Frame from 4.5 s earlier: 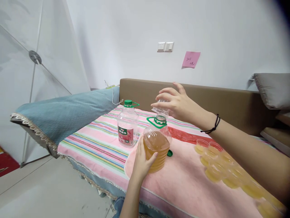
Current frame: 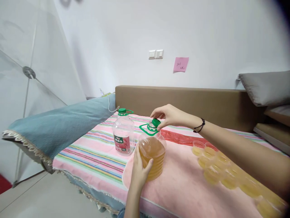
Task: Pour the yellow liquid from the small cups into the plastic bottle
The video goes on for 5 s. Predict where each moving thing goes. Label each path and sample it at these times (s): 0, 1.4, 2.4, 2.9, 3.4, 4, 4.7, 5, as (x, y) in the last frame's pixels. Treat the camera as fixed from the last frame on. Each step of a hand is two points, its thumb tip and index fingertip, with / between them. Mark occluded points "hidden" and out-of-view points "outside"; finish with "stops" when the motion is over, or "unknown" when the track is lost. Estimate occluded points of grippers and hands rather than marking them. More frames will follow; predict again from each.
left hand: (151, 158)/(138, 144) (152, 158)/(139, 144) (153, 160)/(141, 144) (152, 158)/(139, 143) (153, 159)/(139, 143) (157, 163)/(139, 143) stops
right hand: (156, 130)/(152, 121) (147, 124)/(154, 124) outside unknown

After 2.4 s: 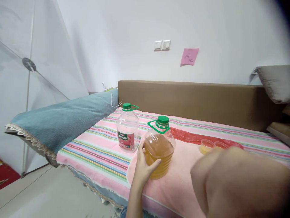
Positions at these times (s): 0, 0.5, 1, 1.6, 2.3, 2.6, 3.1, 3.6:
left hand: (159, 158)/(146, 141) (158, 157)/(144, 140) (160, 158)/(144, 140) (164, 162)/(144, 140) (165, 162)/(145, 140) (165, 163)/(147, 141) (165, 162)/(146, 140) (163, 164)/(144, 140)

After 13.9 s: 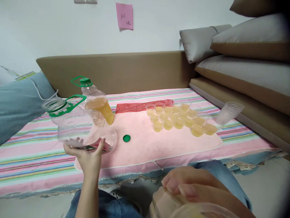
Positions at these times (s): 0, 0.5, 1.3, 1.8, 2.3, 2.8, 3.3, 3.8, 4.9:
clear plastic bottle with pink and green label: (86, 128) (85, 130) (90, 137) (93, 132) stops
small clear plastic cup: hidden hidden (110, 106) (77, 89) (83, 92) (78, 92) (77, 91) (77, 90) (69, 88)
left hand: (105, 140)/(68, 139) (105, 140)/(68, 140) (101, 142)/(68, 140) (107, 139)/(71, 142) (108, 140)/(72, 143) stops

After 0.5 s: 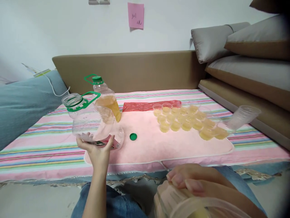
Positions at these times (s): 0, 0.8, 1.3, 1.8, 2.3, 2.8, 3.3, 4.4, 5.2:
clear plastic bottle with pink and green label: (96, 125) (100, 133) (103, 128) stops
small clear plastic cup: hidden (126, 103) (93, 85) (98, 89) (94, 88) (93, 87) (93, 86) (86, 84) (72, 87)
left hand: (114, 136)/(80, 134) (110, 138)/(80, 133) (116, 135)/(83, 136) stops

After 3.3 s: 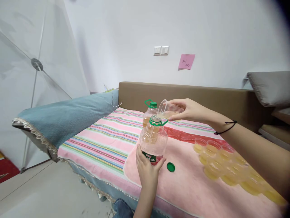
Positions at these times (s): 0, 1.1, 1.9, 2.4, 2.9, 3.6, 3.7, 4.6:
small clear plastic cup: (170, 110) (167, 107) (154, 107) (153, 107) (153, 107) (154, 107) (155, 107) (172, 109)
right hand: (167, 119)/(162, 108) (165, 116)/(158, 108) (159, 114)/(149, 106) (159, 114)/(151, 108) (160, 113)/(152, 108) (161, 114)/(154, 108) (162, 114)/(154, 108) (169, 118)/(163, 110)

